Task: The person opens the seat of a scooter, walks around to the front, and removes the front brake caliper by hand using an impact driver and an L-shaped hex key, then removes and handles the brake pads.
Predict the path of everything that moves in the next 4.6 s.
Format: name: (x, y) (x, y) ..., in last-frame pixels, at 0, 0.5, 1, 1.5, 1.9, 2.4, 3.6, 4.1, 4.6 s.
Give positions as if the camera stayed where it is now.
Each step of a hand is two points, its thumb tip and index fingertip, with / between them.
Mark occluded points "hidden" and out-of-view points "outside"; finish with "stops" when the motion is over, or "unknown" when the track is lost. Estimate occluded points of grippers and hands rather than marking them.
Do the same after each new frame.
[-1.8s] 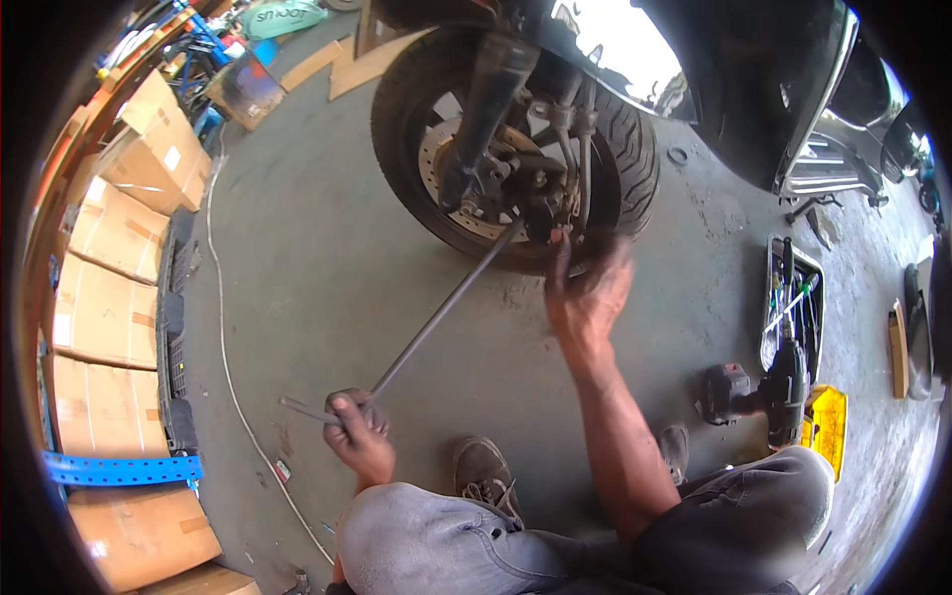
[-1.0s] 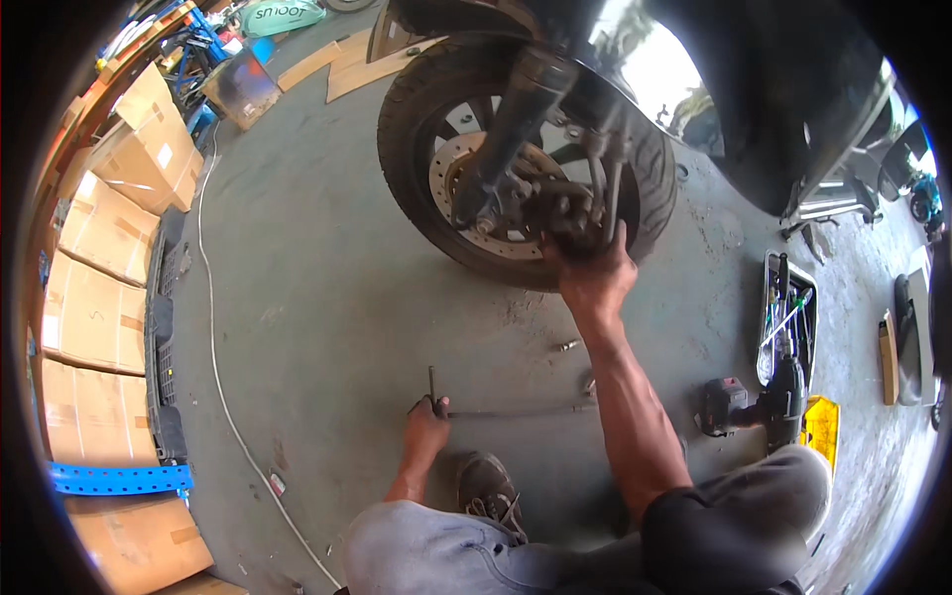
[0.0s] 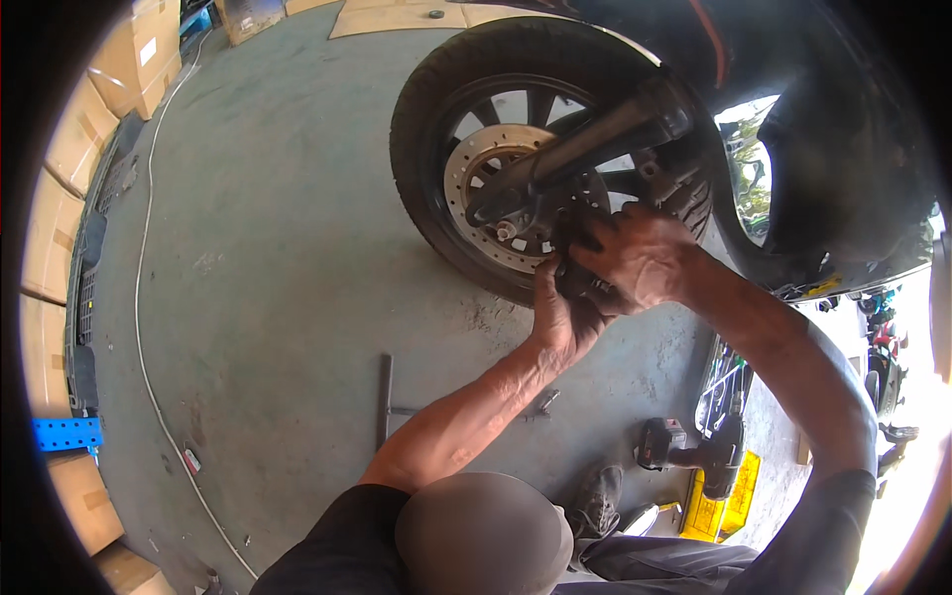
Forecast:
front brake caliper: (586, 260) (603, 275) (637, 362) (632, 350) (576, 307) (593, 319) (607, 334) (617, 350) (621, 337)
L-shaped hex key: hidden hidden hidden hidden hidden hidden hidden (768, 372) (651, 405)
left hand: (559, 246)/(601, 240) (579, 257)/(611, 264) (530, 324)/(619, 347) (638, 306)/(657, 330) (582, 282)/(600, 282) (600, 290)/(613, 294) (607, 299)/(627, 299) (626, 385)/(618, 323) (645, 355)/(641, 338)
right hand: (609, 305)/(590, 251) (601, 297)/(600, 263) (665, 397)/(678, 349) (771, 358)/(792, 332) (729, 436)/(728, 433) (694, 414)/(694, 415) (758, 358)/(753, 353) (769, 415)/(757, 404) (662, 407)/(643, 410)

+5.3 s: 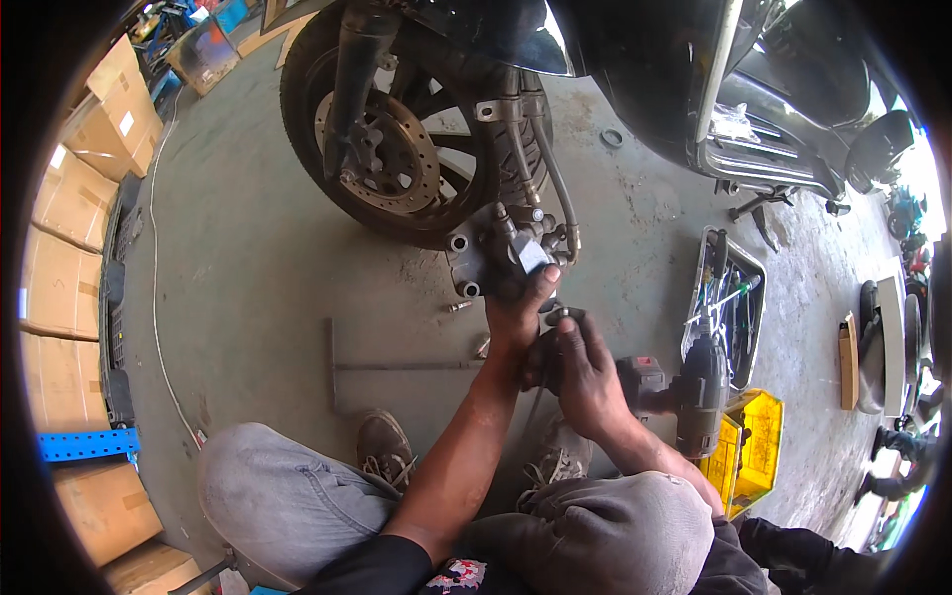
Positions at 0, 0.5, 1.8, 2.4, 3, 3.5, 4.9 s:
front brake caliper: (506, 256) (509, 256) (506, 257) (450, 243) (467, 240) (438, 228) (512, 250)
L-shaped hex key: (547, 369) (577, 362) (566, 368) hidden hidden hidden (556, 276)
left hand: (544, 269)/(537, 245) (549, 268)/(543, 249) (556, 264)/(530, 229) (474, 253)/(465, 228) (497, 246)/(498, 231) (469, 248)/(477, 237) (519, 270)/(559, 245)
right hand: (567, 320)/(552, 327) (573, 318)/(565, 322) (560, 319)/(558, 317) (493, 334)/(475, 299) (455, 322)/(451, 314) (492, 323)/(464, 332) (602, 244)/(592, 222)

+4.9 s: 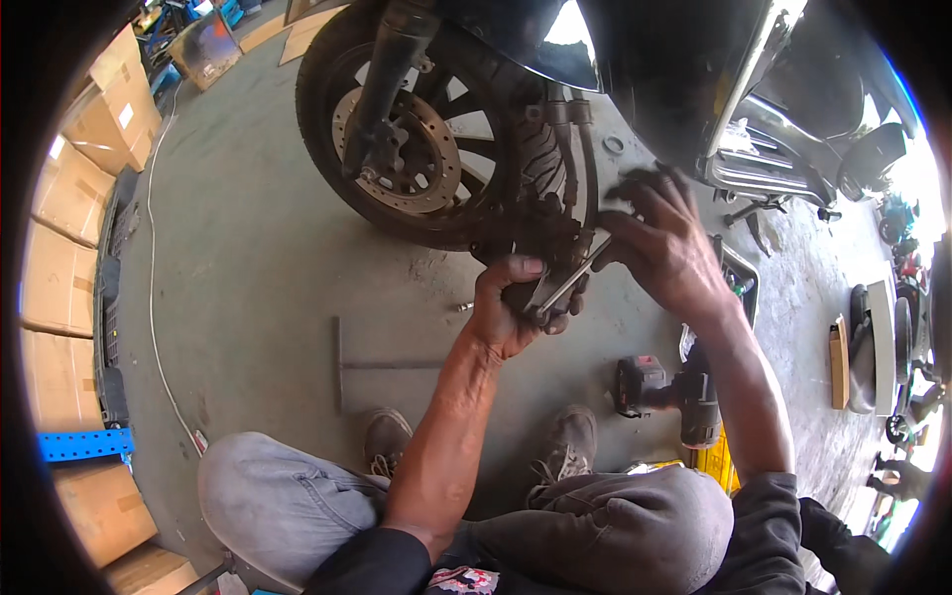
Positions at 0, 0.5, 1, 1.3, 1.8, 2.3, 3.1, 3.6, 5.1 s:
front brake caliper: (533, 250) (526, 252) (511, 253) (520, 255) (521, 257) (502, 255) (513, 263) (583, 279) (551, 266)
L-shaped hex key: (574, 275) (634, 258) (666, 320) (652, 302) (646, 301) (605, 321) (662, 301) (709, 300) (674, 288)
left hand: (542, 269)/(575, 246) (569, 263)/(555, 235) (561, 256)/(539, 223) (570, 262)/(549, 228) (571, 261)/(549, 228) (554, 263)/(527, 222) (562, 257)/(539, 233) (601, 319)/(585, 252) (558, 311)/(554, 244)
right hand: (618, 247)/(609, 226) (620, 312)/(612, 300) (711, 286)/(724, 264) (705, 279)/(721, 260) (685, 278)/(706, 276) (663, 342)/(664, 325) (722, 295)/(670, 287) (795, 242)/(773, 270) (724, 258)/(714, 231)

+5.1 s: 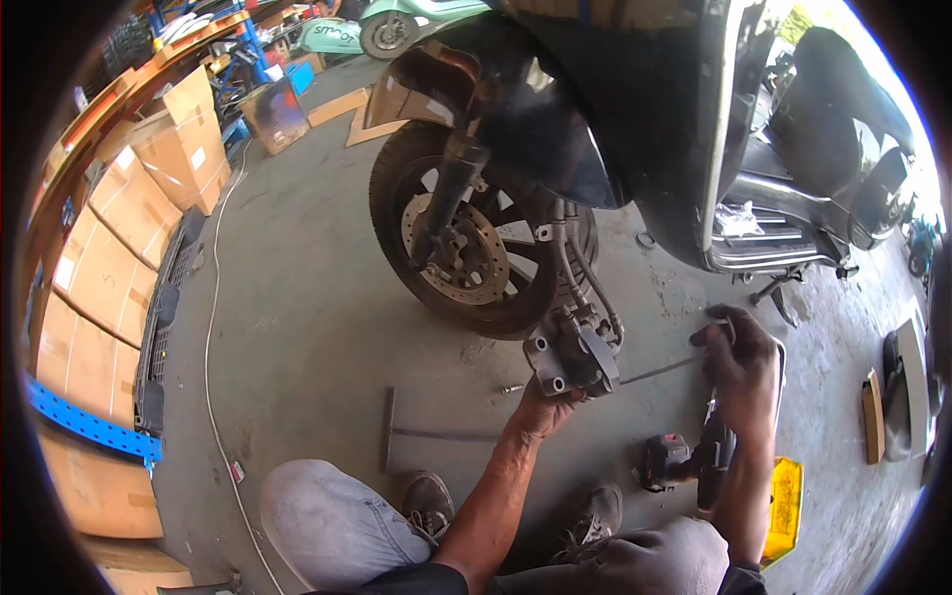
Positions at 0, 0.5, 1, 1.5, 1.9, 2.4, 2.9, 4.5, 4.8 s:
front brake caliper: (574, 354) (571, 349) (564, 356) (568, 352) (579, 345) (591, 335) (591, 329) (538, 350) (551, 356)
L-shaped hex key: (672, 366) (678, 355) (672, 367) (684, 348) (682, 333) (683, 317) (699, 303) (666, 355) (669, 362)
left hand: (578, 391)/(578, 336) (579, 386)/(580, 332) (577, 390)/(577, 334) (579, 388)/(579, 338) (594, 380)/(592, 339) (618, 380)/(606, 333) (625, 375)/(598, 321) (559, 391)/(565, 343) (572, 396)/(577, 341)
right hand: (714, 335)/(706, 314) (750, 310)/(723, 289) (707, 344)/(707, 332) (756, 313)/(729, 295) (727, 288)/(716, 252) (723, 256)/(713, 257) (746, 253)/(737, 243) (693, 329)/(700, 328) (737, 321)/(711, 302)

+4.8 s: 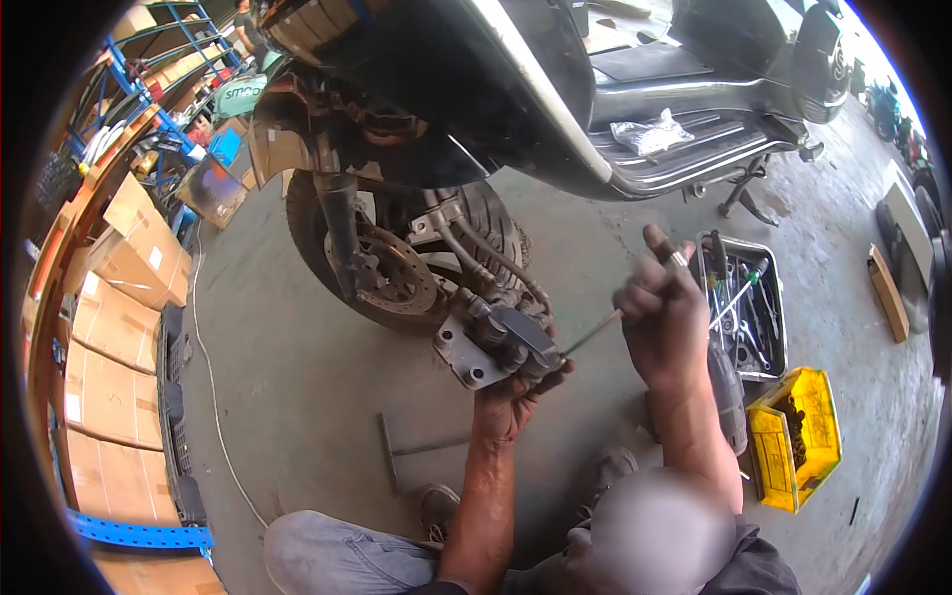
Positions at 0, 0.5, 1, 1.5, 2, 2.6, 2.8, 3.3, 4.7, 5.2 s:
front brake caliper: (498, 344) (495, 343) (489, 344) (492, 343) (466, 351) (460, 354) (452, 353) (502, 346) (532, 323) (501, 322)
L-shaped hex key: (613, 317) (611, 289) (612, 288) (655, 297) (544, 358) (523, 387) (644, 236) hidden hidden hidden
worn brake pad: hidden hidden hidden hidden hidden hidden hidden hidden (607, 338) (561, 291)
left hand: (529, 378)/(526, 319) (527, 374)/(523, 318) (515, 370)/(514, 319) (516, 375)/(528, 324) (468, 394)/(505, 346) (470, 399)/(514, 367) (468, 387)/(504, 355) (548, 372)/(532, 332) (481, 291)/(504, 268) (491, 308)/(509, 288)
right hand: (682, 246)/(642, 235) (598, 294)/(610, 280) (582, 298)/(590, 288) (683, 270)/(665, 243) (550, 382)/(544, 353) (553, 388)/(547, 366) (621, 277)/(639, 303) (548, 409)/(582, 326) (608, 373)/(625, 345) (514, 333)/(527, 300)

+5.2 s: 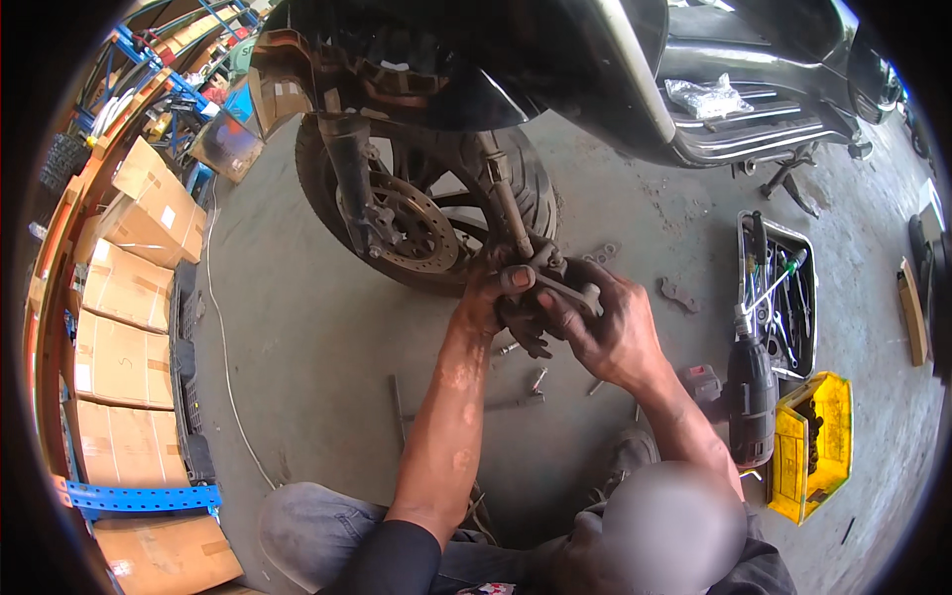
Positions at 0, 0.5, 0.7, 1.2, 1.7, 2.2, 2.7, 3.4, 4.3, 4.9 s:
front brake caliper: (538, 295) (535, 308) (527, 309) (535, 321) (507, 286) (466, 271) stops
plastic packet of new brake pads: (707, 97) (707, 97) (707, 97) (720, 95) (604, 322) (609, 321) (602, 337) (566, 380) (598, 333) (612, 341)
left hand: (526, 273)/(546, 251) (482, 264)/(516, 244) (465, 241)/(500, 241) (477, 245)/(535, 245) (480, 259)/(501, 248) (602, 319)/(614, 329) (607, 323)/(610, 335) (564, 350)/(557, 371) (591, 302)/(603, 307) (629, 345)/(617, 329)
right hand: (549, 304)/(566, 267) (535, 327)/(552, 286) (748, 176)/(738, 170) (735, 119)/(729, 86) (593, 353)/(627, 322) (628, 342)/(634, 330) (606, 367)/(613, 344) (555, 387)/(554, 379) (636, 353)/(655, 324) (617, 355)/(627, 352)

